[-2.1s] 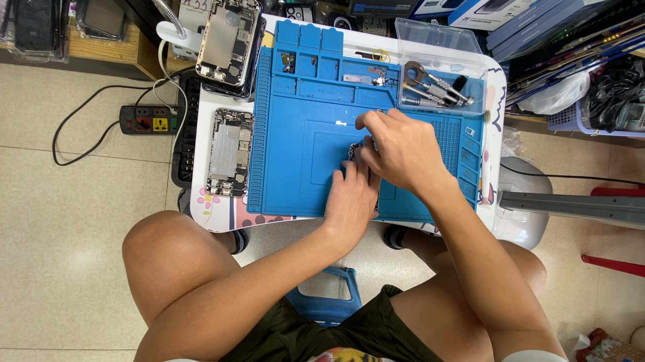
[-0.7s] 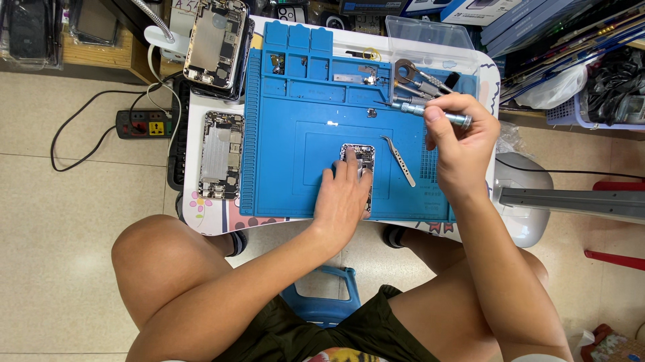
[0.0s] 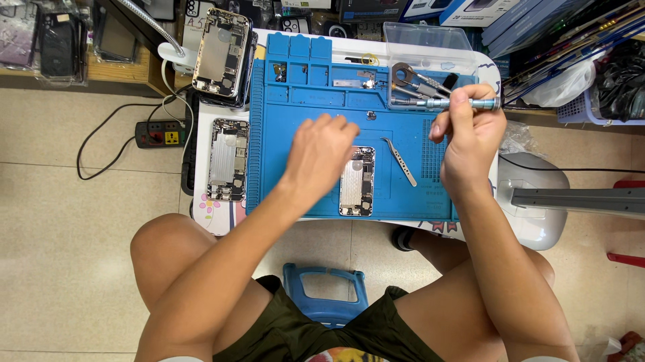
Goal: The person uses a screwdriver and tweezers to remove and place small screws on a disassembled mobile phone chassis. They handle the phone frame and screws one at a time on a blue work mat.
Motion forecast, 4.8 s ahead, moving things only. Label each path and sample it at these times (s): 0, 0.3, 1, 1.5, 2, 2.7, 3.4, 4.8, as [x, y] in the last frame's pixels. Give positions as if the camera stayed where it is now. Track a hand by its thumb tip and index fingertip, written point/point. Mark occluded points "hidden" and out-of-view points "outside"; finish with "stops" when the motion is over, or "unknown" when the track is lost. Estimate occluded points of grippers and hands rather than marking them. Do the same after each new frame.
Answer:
blue metal precision screwdriver: [451, 104] [448, 97] [452, 94] [446, 94] [450, 97] [449, 98] [439, 101] [427, 116]
left hand: [352, 152]/[351, 139] [329, 108]/[331, 108] [333, 109]/[336, 107] [334, 110]/[336, 107] [331, 111]/[335, 108] [330, 115]/[329, 114] [331, 108]/[332, 110] [352, 111]/[367, 110]
right hand: [463, 92]/[452, 96] [468, 90]/[437, 87] [466, 85]/[439, 83] [461, 86]/[435, 85] [465, 88]/[439, 87] [464, 88]/[439, 88] [453, 92]/[427, 92] [411, 114]/[409, 110]

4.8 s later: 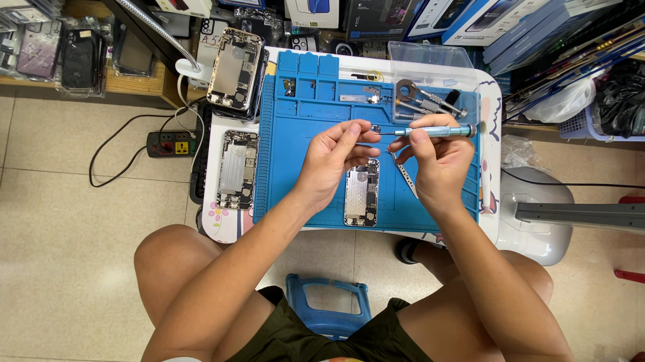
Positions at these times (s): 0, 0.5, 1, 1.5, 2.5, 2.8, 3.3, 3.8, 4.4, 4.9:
blue metal precision screwdriver: [428, 132] [426, 137] [422, 140] [419, 140] [426, 133] [407, 140] [375, 148] [371, 148] stops
tiny screw: hidden [375, 132] [371, 132] [371, 133] [379, 134] [366, 147] hidden hidden hidden hidden
left hand: [357, 126]/[371, 125] [366, 128]/[382, 126] [363, 129]/[378, 125] [364, 132]/[378, 128] [388, 178]/[388, 173] [372, 217]/[370, 189] stops
right hand: [413, 130]/[411, 126] [406, 132]/[412, 130] [402, 134]/[408, 131] [398, 136]/[405, 133] [407, 128]/[409, 129] [387, 139]/[393, 142] [360, 152]/[364, 149] [357, 154]/[362, 152] stops

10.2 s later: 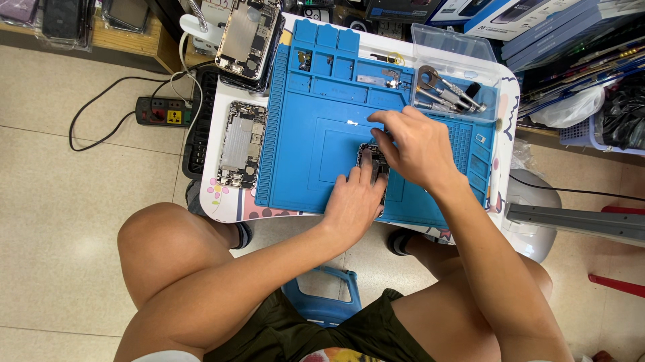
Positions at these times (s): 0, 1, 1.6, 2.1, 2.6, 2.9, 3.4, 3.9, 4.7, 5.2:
blue metal precision screwdriver: [383, 136] hidden hidden hidden hidden hidden hidden hidden hidden [403, 138]
right hand: [377, 128]/[371, 121] [378, 133]/[371, 124] [376, 129]/[373, 120] [378, 134]/[371, 125] [379, 132]/[373, 125] [378, 132]/[372, 123] [378, 129]/[376, 125] [378, 131]/[382, 135] [372, 129]/[376, 124] [392, 128]/[393, 113]

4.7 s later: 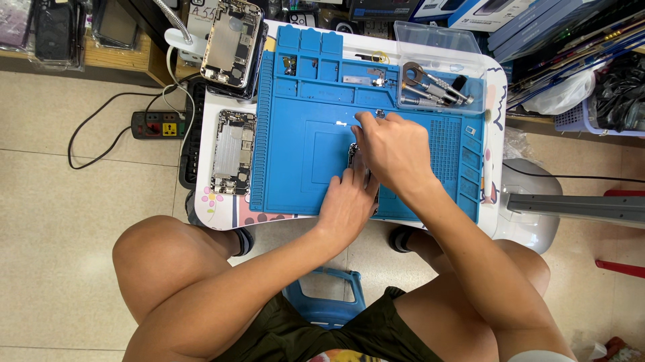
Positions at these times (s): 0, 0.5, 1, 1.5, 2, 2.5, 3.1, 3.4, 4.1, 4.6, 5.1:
blue metal precision screwdriver: hidden [389, 134] [429, 144] [439, 135] [452, 111] [458, 117] [449, 121] [447, 123] stops
left hand: [376, 204]/[374, 170] [375, 204]/[373, 174] [374, 203]/[374, 173] [375, 205]/[375, 174] [376, 199]/[372, 173] [333, 101]/[333, 100] [342, 106]/[340, 102] [342, 107]/[340, 102] [338, 106]/[341, 101] stops
right hand: [359, 127]/[363, 122] [377, 125]/[377, 110] [414, 131]/[419, 117] [434, 129]/[444, 131] [495, 108]/[452, 104] [494, 111]/[452, 107] [473, 114]/[440, 112] [469, 116]/[436, 115] [464, 115]/[432, 114] stops

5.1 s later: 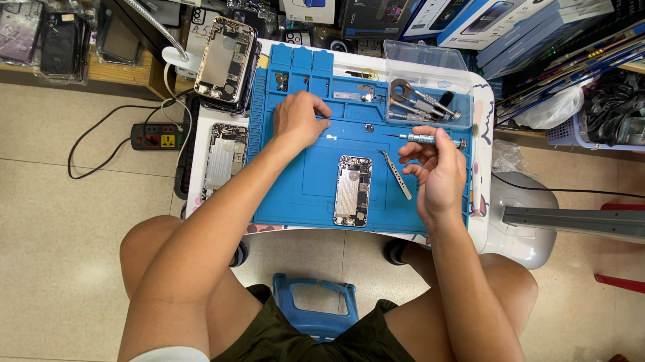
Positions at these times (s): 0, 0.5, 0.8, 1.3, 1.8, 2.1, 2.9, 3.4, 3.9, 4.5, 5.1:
blue metal precision screwdriver: [424, 139] [425, 139] [425, 139] [423, 140] [420, 140] [418, 140] [442, 135] [440, 143] [433, 146] [426, 150] [427, 151]
left hand: [325, 123]/[329, 117] [325, 123]/[329, 114] [316, 125]/[324, 112] [310, 126]/[313, 128] [308, 125]/[311, 128] [311, 122]/[316, 127] [315, 116]/[314, 137] [351, 147]/[358, 149] [377, 164]/[379, 156] stops
right hand: [444, 131]/[414, 130] [443, 131]/[414, 129] [444, 131]/[414, 130] [441, 131]/[412, 130] [437, 132]/[408, 131] [434, 132]/[406, 132] [467, 129]/[438, 125] [423, 142]/[426, 131] [427, 139]/[424, 141] [419, 146]/[420, 145] [416, 148]/[417, 146]

